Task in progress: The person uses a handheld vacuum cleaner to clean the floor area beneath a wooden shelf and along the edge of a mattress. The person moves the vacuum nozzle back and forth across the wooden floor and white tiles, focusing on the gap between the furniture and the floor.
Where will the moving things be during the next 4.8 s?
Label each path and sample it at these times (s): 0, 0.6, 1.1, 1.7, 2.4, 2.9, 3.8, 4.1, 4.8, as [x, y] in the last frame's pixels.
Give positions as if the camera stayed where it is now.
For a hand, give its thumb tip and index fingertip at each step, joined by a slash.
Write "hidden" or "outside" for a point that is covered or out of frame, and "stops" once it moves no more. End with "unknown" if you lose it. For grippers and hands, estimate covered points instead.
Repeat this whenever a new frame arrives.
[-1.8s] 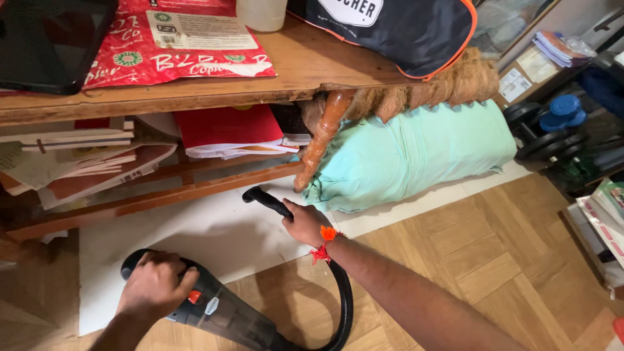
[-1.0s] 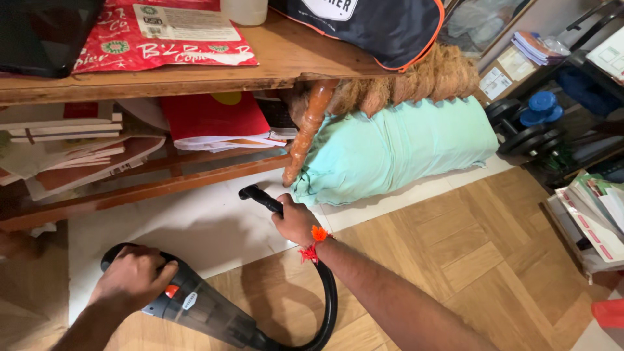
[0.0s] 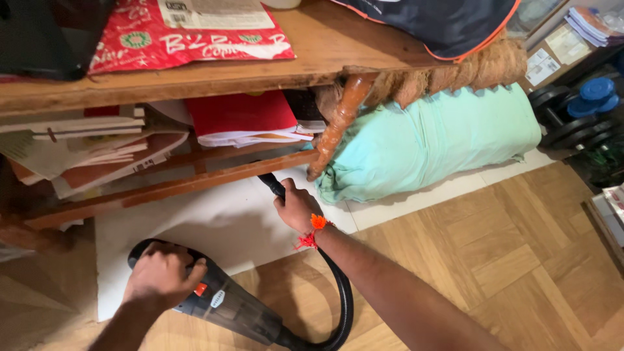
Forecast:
right hand: [277, 199]/[285, 187] [287, 240]/[291, 222] [263, 216]/[271, 202] [279, 232]/[285, 216] [265, 212]/[273, 198] [277, 214]/[281, 199] [263, 217]/[272, 199] [260, 218]/[267, 200] [245, 208]/[252, 188]

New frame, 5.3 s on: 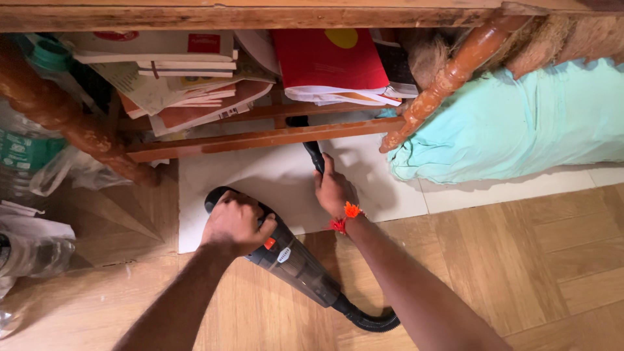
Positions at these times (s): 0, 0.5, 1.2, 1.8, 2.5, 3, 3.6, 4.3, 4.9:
black handheld vacuum cleaner with hose: [291, 261] [281, 259] stops
left hand: [274, 218]/[257, 221] [263, 216]/[247, 217] [261, 216]/[244, 219] [260, 217]/[243, 220] [260, 214]/[246, 216] [261, 213]/[245, 218] [257, 213]/[244, 216] [259, 213]/[244, 213] [253, 214]/[244, 211]
right hand: [316, 172]/[326, 153] [335, 186]/[346, 168] [332, 154]/[347, 138] [341, 171]/[346, 151] [357, 148]/[351, 147] [357, 155]/[348, 156] [344, 183]/[340, 184] [323, 164]/[321, 166] [320, 154]/[317, 157]

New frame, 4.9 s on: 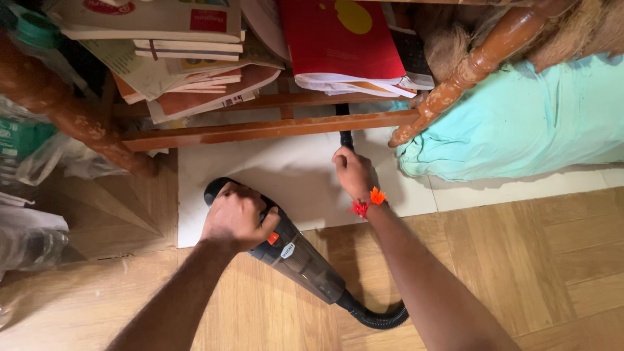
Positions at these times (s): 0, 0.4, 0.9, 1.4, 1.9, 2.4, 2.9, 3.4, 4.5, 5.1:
black handheld vacuum cleaner with hose: [294, 256] [295, 257] [292, 258] [289, 253] [291, 253] [290, 255] [292, 250] [293, 246] [295, 244] [299, 246]
left hand: [275, 212]/[264, 209] [275, 213]/[262, 214] [275, 214]/[260, 214] [270, 210]/[257, 210] [271, 213]/[254, 213] [268, 215]/[253, 218] [268, 211]/[252, 214] [267, 210]/[253, 212] [269, 209]/[257, 207] [273, 208]/[259, 213]
right hand: [339, 155]/[336, 158] [338, 179]/[336, 180] [318, 178]/[318, 179] [303, 156]/[302, 159] [309, 182]/[310, 180] [294, 188]/[292, 183] [263, 168]/[264, 166] [258, 160]/[258, 158] [260, 176]/[254, 173] [316, 183]/[315, 181]

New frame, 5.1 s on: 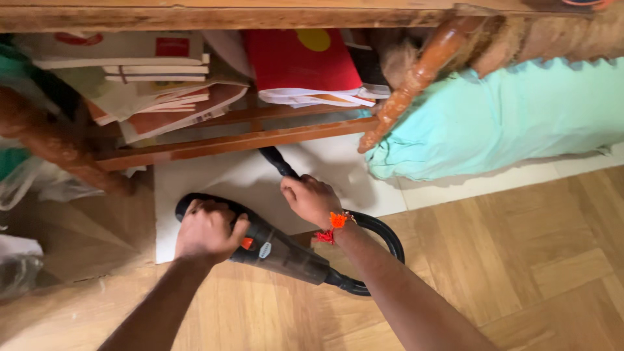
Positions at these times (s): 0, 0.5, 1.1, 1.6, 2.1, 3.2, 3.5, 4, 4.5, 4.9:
black handheld vacuum cleaner with hose: [274, 253] [279, 256] [278, 252] [283, 295] [317, 294] [325, 290] [326, 291] [326, 291] [325, 294] [375, 319]
left hand: [245, 218]/[232, 224] [252, 221]/[242, 226] [251, 217]/[239, 225] [265, 248]/[254, 247] [302, 248]/[289, 248] [309, 247]/[295, 248] [310, 248]/[295, 250] [311, 247]/[296, 248] [308, 247]/[294, 250] [363, 272]/[345, 267]
right hand: [286, 190]/[286, 188] [354, 183]/[353, 185] [351, 189]/[349, 190] [395, 235]/[391, 234] [401, 212]/[397, 214] [395, 211]/[391, 216] [398, 201]/[393, 204] [396, 218]/[394, 222] [414, 238]/[411, 239] [451, 263]/[456, 237]

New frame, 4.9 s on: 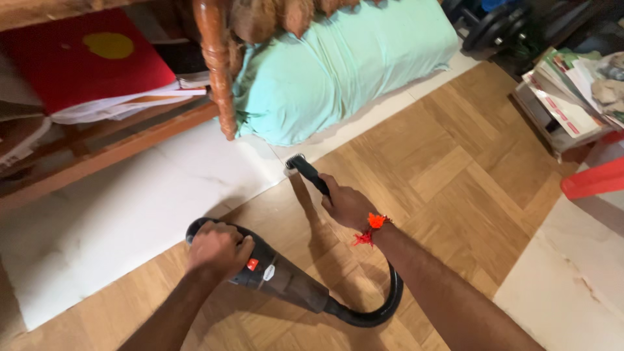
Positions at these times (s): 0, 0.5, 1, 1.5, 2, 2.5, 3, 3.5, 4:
black handheld vacuum cleaner with hose: [277, 276] [281, 263] [286, 261] stops
left hand: [252, 240]/[237, 244] [259, 228]/[245, 232] [263, 228]/[244, 239] [265, 226]/[250, 233] [266, 229]/[251, 237] [263, 226]/[250, 232] [262, 229]/[248, 239] [263, 227]/[250, 233] [262, 230]/[249, 241]
right hand: [325, 199]/[324, 176] [320, 187]/[318, 167] [307, 171]/[306, 149] [317, 166]/[315, 149] [289, 171]/[292, 151] [320, 173]/[320, 154] [328, 164]/[328, 146] [330, 163]/[328, 145] [352, 161]/[353, 147]

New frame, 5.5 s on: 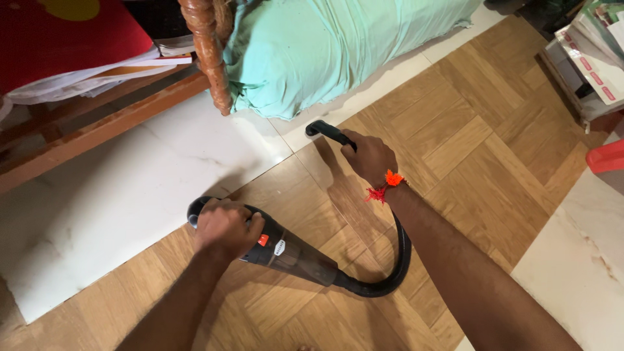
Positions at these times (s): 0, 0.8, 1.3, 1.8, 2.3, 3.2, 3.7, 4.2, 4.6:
right hand: [347, 147]/[342, 132] [333, 147]/[327, 127] [358, 146]/[356, 131] [350, 143]/[347, 128] [341, 138]/[339, 121] [356, 145]/[356, 133] [344, 132]/[348, 116] [346, 128]/[346, 113] [352, 147]/[355, 127]

